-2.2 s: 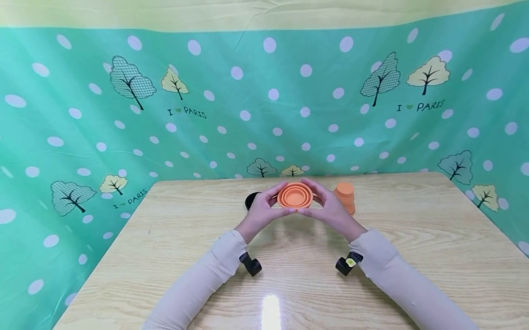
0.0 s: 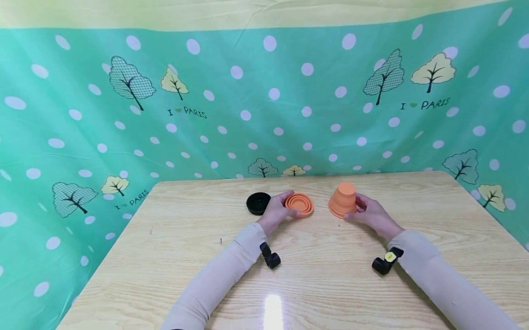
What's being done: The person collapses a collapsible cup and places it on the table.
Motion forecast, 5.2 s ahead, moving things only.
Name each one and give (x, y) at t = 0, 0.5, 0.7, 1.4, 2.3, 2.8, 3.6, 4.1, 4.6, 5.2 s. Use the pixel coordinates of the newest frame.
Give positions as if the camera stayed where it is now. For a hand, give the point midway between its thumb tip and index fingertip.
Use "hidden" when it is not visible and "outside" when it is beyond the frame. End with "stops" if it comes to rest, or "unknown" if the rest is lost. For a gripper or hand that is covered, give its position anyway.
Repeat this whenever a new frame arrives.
orange collapsible cup: (343, 200) (342, 200) (341, 201) (342, 201) (305, 206) (300, 208) (297, 212) (298, 214) stops
left hand: (295, 203) (293, 204) (293, 204) (289, 199) (288, 195) (287, 197) (286, 201) (287, 202) (287, 201) (291, 202)
right hand: (347, 205) (343, 207) (342, 207) (344, 205) (307, 206) (301, 208) (305, 208) (311, 203) (303, 201) (299, 204)

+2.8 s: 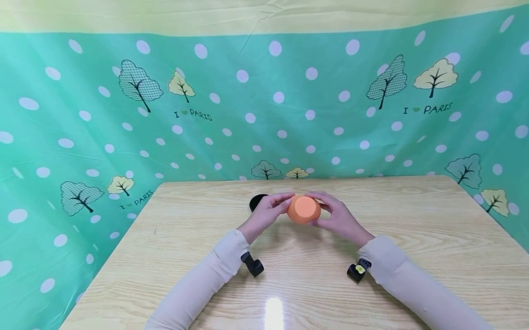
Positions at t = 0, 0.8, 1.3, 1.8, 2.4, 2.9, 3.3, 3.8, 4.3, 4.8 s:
right hand: (304, 209) (308, 209) (314, 204) (306, 202) (302, 206) (302, 205) (305, 199) (311, 192) (311, 193) (307, 201)

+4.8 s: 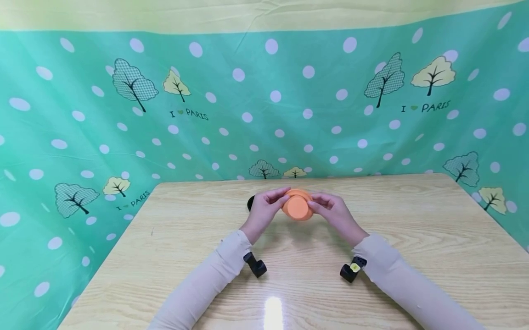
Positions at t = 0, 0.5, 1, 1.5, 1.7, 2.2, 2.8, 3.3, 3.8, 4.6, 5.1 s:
orange collapsible cup: (298, 205) (299, 216) (300, 210) (301, 206) (301, 206) (300, 206) (298, 209) (298, 214) (300, 212) (302, 206) (300, 206)
left hand: (287, 193) (296, 201) (289, 194) (290, 192) (290, 193) (290, 195) (291, 195) (293, 199) (291, 196) stops
right hand: (304, 201) (296, 206) (301, 201) (304, 197) (304, 197) (304, 197) (302, 199) (293, 204) (296, 201) (303, 193) (302, 194)

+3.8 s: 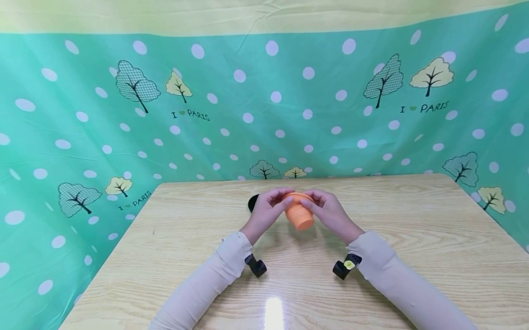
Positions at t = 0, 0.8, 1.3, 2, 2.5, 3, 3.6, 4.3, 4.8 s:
right hand: (296, 200) (303, 193) (303, 193) (297, 195) (299, 195) (307, 191) (305, 193) (297, 205) (301, 200)

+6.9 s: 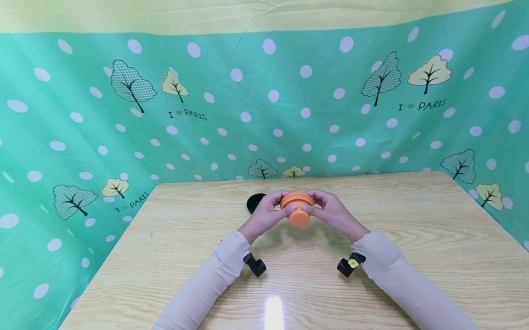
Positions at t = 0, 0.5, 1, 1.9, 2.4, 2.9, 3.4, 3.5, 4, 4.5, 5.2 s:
left hand: (295, 204) (293, 201) (290, 194) (288, 194) (290, 193) (287, 191) (287, 193) (288, 194) (294, 200) (290, 193) (288, 194)

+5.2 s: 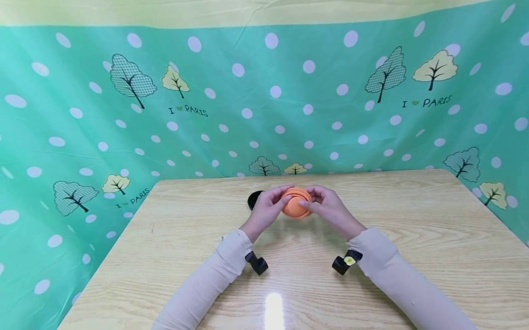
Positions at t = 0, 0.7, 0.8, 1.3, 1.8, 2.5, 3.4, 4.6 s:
right hand: (296, 199) (297, 202) (298, 198) (301, 194) (298, 197) (301, 199) (305, 200) (307, 192)

